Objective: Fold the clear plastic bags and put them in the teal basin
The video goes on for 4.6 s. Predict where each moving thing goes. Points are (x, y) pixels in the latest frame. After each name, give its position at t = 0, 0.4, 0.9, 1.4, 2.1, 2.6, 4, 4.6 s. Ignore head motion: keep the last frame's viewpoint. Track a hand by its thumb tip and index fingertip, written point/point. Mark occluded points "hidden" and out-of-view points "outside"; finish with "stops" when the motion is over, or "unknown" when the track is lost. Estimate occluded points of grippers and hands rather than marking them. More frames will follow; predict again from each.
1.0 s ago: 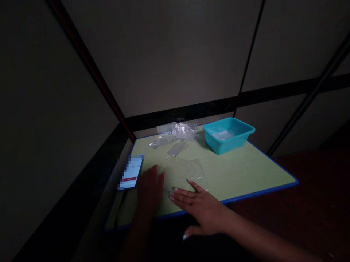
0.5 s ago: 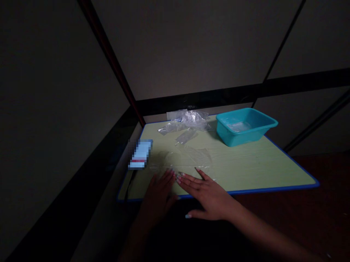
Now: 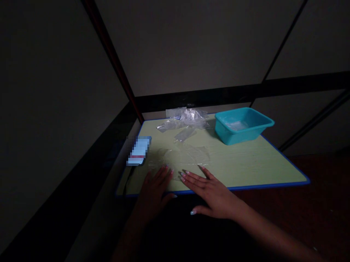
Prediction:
clear plastic bag: (180, 163) (183, 165) (185, 165) (187, 163) (188, 165) (189, 166) (187, 167) (192, 165)
left hand: (173, 192)/(174, 173) (180, 199)/(183, 180) (179, 190)/(179, 169) (179, 143)/(179, 139) (177, 141)/(175, 141) (176, 146)/(177, 147) (186, 168)/(182, 154) (184, 168)/(182, 153)
right hand: (193, 213)/(182, 180) (204, 196)/(198, 171) (202, 200)/(196, 172) (198, 150)/(199, 142) (203, 147)/(202, 147) (204, 148)/(201, 145) (189, 170)/(182, 151) (207, 172)/(201, 148)

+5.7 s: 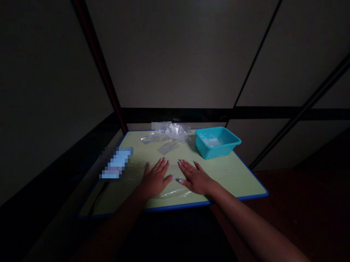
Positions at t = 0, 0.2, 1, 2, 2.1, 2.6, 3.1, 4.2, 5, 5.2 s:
clear plastic bag: (173, 180) (175, 180) (165, 182) (165, 181) (166, 181) (163, 180) (169, 181) (167, 180) (165, 177) (168, 179)
left hand: (171, 176)/(170, 162) (173, 176)/(172, 162) (158, 215)/(159, 191) (158, 227)/(157, 189) (157, 226)/(157, 189) (161, 183)/(162, 169) (161, 181)/(164, 168) (167, 179)/(165, 167) (186, 179)/(181, 165) (178, 185)/(174, 168)
right hand: (178, 181)/(178, 163) (180, 181)/(180, 163) (191, 215)/(184, 188) (177, 222)/(175, 189) (185, 222)/(183, 189) (168, 194)/(167, 173) (177, 189)/(179, 170) (176, 178)/(178, 163) (178, 182)/(176, 165) (177, 179)/(177, 164)

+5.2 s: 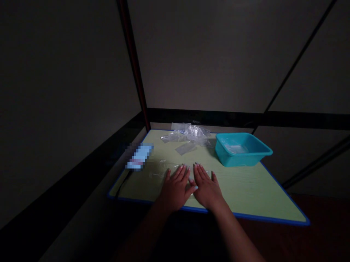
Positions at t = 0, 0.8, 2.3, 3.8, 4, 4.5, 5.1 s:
left hand: (193, 187)/(190, 170) (167, 182)/(165, 167) (185, 184)/(181, 169) (180, 171)/(182, 157) (179, 180)/(180, 167) (181, 183)/(181, 168) (182, 182)/(182, 169)

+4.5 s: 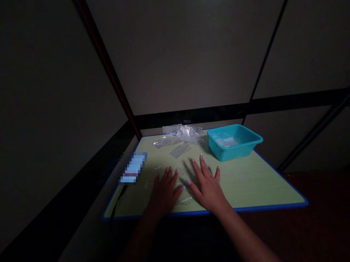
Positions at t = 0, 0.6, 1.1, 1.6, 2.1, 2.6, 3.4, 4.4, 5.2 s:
left hand: (181, 187)/(178, 172) (181, 187)/(180, 172) (170, 198)/(172, 177) (165, 215)/(168, 192) (152, 233)/(160, 210) (149, 232)/(156, 208) (176, 227)/(179, 206) (170, 197)/(176, 191) (164, 187)/(165, 182)
right hand: (190, 180)/(192, 161) (188, 183)/(190, 164) (187, 184)/(190, 168) (189, 183)/(189, 168) (186, 233)/(174, 215) (181, 231)/(172, 206) (181, 228)/(172, 208) (208, 195)/(207, 198) (211, 180)/(213, 186)

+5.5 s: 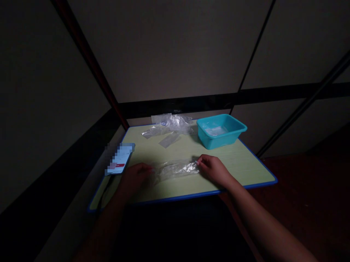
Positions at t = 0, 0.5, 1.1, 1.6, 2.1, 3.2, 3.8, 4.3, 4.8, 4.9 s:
left hand: (153, 169)/(153, 170) (155, 161)/(154, 163) (153, 160)/(153, 163) (151, 169)/(149, 171) (152, 161)/(149, 167) (152, 159)/(151, 164) (151, 162)/(149, 165) (150, 161)/(148, 163) (190, 174)/(186, 159) (191, 174)/(185, 159)

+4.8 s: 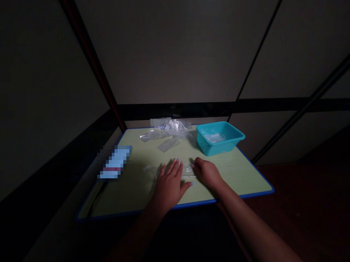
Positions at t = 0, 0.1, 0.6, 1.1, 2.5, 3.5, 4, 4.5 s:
clear plastic bag: (176, 171) (175, 172) (175, 172) (176, 172) (166, 174) (171, 174) stops
left hand: (189, 181)/(185, 165) (190, 181)/(184, 165) (188, 181)/(185, 168) (190, 182)/(186, 168) (138, 185)/(137, 188) (201, 191)/(191, 170) (160, 187)/(160, 171) (194, 186)/(188, 169)
right hand: (194, 165)/(195, 167) (194, 165)/(195, 167) (199, 169)/(193, 161) (201, 166)/(199, 159) (185, 185)/(186, 165) (191, 185)/(186, 167) (185, 184)/(185, 165) (190, 181)/(185, 166)

